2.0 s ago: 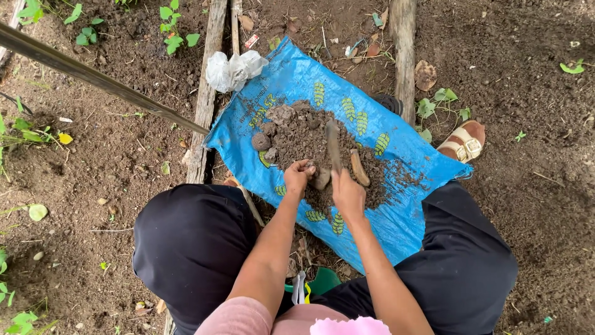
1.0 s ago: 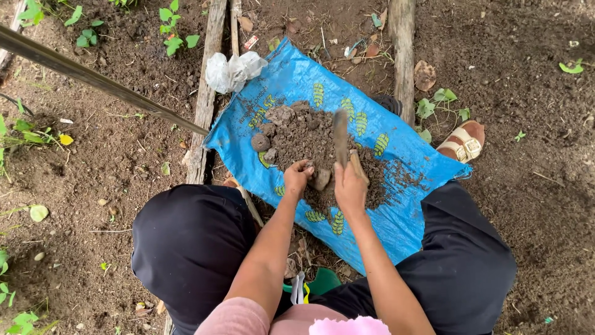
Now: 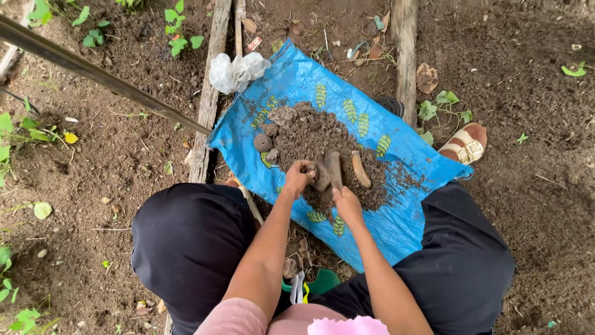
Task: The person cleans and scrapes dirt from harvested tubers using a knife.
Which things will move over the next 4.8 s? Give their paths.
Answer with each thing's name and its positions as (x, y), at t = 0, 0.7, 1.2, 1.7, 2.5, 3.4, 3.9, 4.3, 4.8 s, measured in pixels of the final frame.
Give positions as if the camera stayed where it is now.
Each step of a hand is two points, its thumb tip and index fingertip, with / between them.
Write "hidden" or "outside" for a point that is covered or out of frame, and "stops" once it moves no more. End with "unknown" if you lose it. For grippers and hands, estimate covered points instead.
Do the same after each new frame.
dirty knife with broad blade: (335, 172) (337, 157) (349, 150) (352, 154) (333, 158) (336, 160) (334, 153) (330, 172) (329, 174)
right hand: (335, 187)/(337, 192) (338, 181)/(345, 188) (341, 177)/(345, 181) (340, 178)/(344, 180) (334, 180)/(340, 186) (339, 179)/(346, 184) (337, 177)/(344, 183) (335, 191)/(342, 194) (333, 192)/(341, 197)

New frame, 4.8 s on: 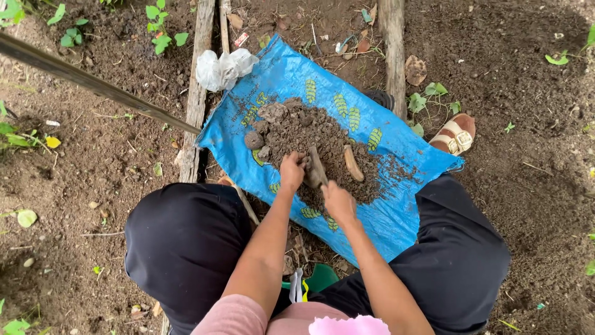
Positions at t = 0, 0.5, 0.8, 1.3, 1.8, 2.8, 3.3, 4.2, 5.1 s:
dirty knife with broad blade: (319, 167) (315, 168) (317, 168) (322, 171) (328, 153) (319, 157) (316, 169) (320, 158) (325, 143)
right hand: (324, 185)/(331, 190) (318, 190)/(324, 195) (319, 187)/(328, 193) (325, 189)/(332, 192) (326, 176)/(333, 180) (323, 179)/(330, 180) (316, 189)/(324, 191) (322, 181)/(329, 183) (325, 170)/(330, 175)

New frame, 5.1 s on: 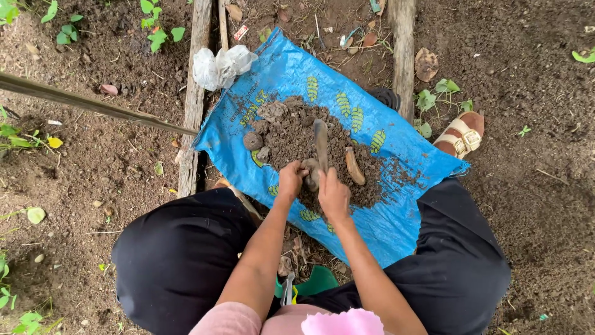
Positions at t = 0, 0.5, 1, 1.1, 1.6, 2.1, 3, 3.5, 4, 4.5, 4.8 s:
dirty knife with broad blade: (322, 148) (311, 169) (314, 163) (320, 150) (314, 173) (324, 160) (316, 170) (323, 155) (317, 170) (318, 166) (316, 170)
right hand: (322, 176)/(327, 181) (315, 189)/(322, 190) (317, 185)/(323, 186) (322, 177)/(327, 181) (317, 194)/(324, 192) (328, 180)/(332, 183) (320, 187)/(327, 191) (324, 178)/(330, 182) (320, 187)/(327, 190) stops

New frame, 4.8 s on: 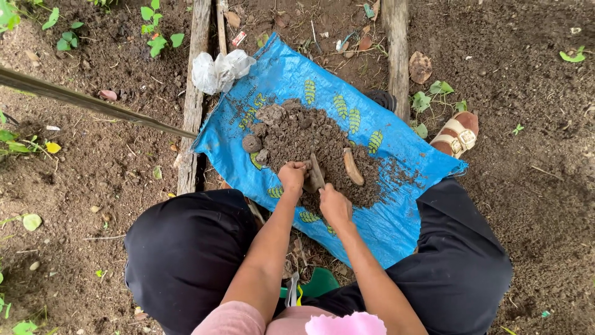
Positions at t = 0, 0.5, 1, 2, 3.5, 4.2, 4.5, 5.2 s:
dirty knife with broad blade: (317, 172) (321, 152) (340, 158) (325, 158) (321, 163) (322, 158) (319, 158) (325, 145)
small dirt-covered tuber: (306, 166) (306, 166) (307, 165) (310, 164) (307, 163) (309, 164) (308, 162) (313, 152)
left hand: (305, 165)/(305, 165) (305, 164)/(306, 164) (315, 161)/(312, 152) (308, 168)/(308, 167) (306, 163)/(305, 161) (306, 163)/(305, 163) (306, 162)/(305, 163) (312, 151)/(313, 148)
right hand: (320, 189)/(328, 194) (325, 176)/(331, 178) (338, 176)/(341, 181) (328, 183)/(332, 187) (320, 183)/(327, 187) (322, 182)/(329, 185) (321, 181)/(328, 187) (328, 167)/(335, 171)

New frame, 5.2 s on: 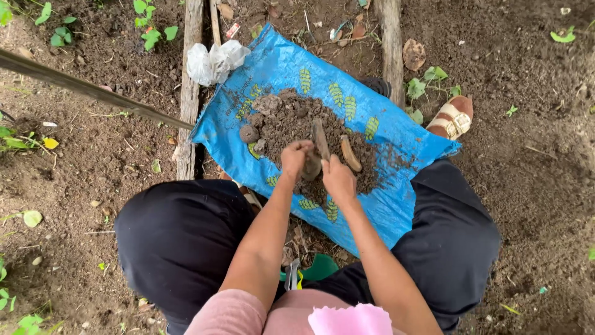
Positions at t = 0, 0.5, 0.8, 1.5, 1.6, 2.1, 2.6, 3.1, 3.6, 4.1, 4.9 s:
dirty knife with broad blade: (321, 140) (331, 160) (321, 162) (313, 165) (316, 158) (318, 149) (313, 163) (313, 164) (315, 160) (321, 145) (320, 141)
small dirt-covered tuber: (310, 149) (306, 151) (304, 152) (300, 155) (302, 158) (302, 157) (303, 156) (304, 157) (305, 160) stops
left hand: (308, 147)/(310, 144) (307, 189)/(302, 182) (296, 147)/(296, 144) (301, 163)/(301, 151) (301, 162)/(302, 153) (304, 164)/(303, 159) (301, 160)/(303, 158) (300, 163)/(302, 152) (303, 165)/(304, 156) stops
right hand: (324, 162)/(331, 166) (334, 180)/(339, 189) (323, 179)/(330, 182) (319, 184)/(326, 188) (320, 178)/(328, 180) (320, 174)/(325, 176) (318, 182)/(326, 183) (316, 182)/(324, 187) (319, 178)/(325, 180) (322, 169)/(328, 173) (320, 167)/(326, 171)

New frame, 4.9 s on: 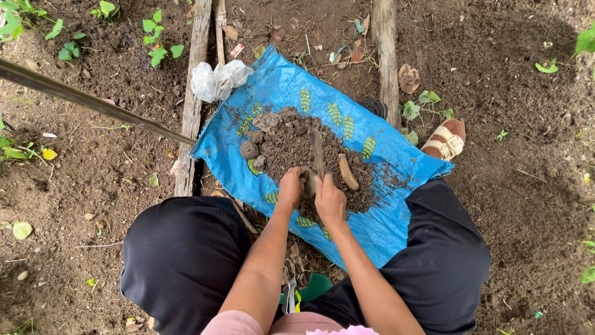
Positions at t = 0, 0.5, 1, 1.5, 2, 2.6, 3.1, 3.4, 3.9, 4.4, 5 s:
dirty knife with broad blade: (318, 155) (313, 173) (315, 173) (321, 158) (318, 177) (322, 156) (311, 176) (322, 157) (310, 179) (312, 169) (314, 165)
right hand: (318, 181)/(323, 185) (315, 191)/(322, 194) (317, 192)/(325, 195) (320, 183)/(326, 186) (318, 192)/(323, 200) (322, 183)/(327, 185) (313, 194)/(320, 198) (321, 184)/(326, 188) (312, 197)/(319, 201) (314, 189)/(321, 191) (315, 189)/(322, 191)

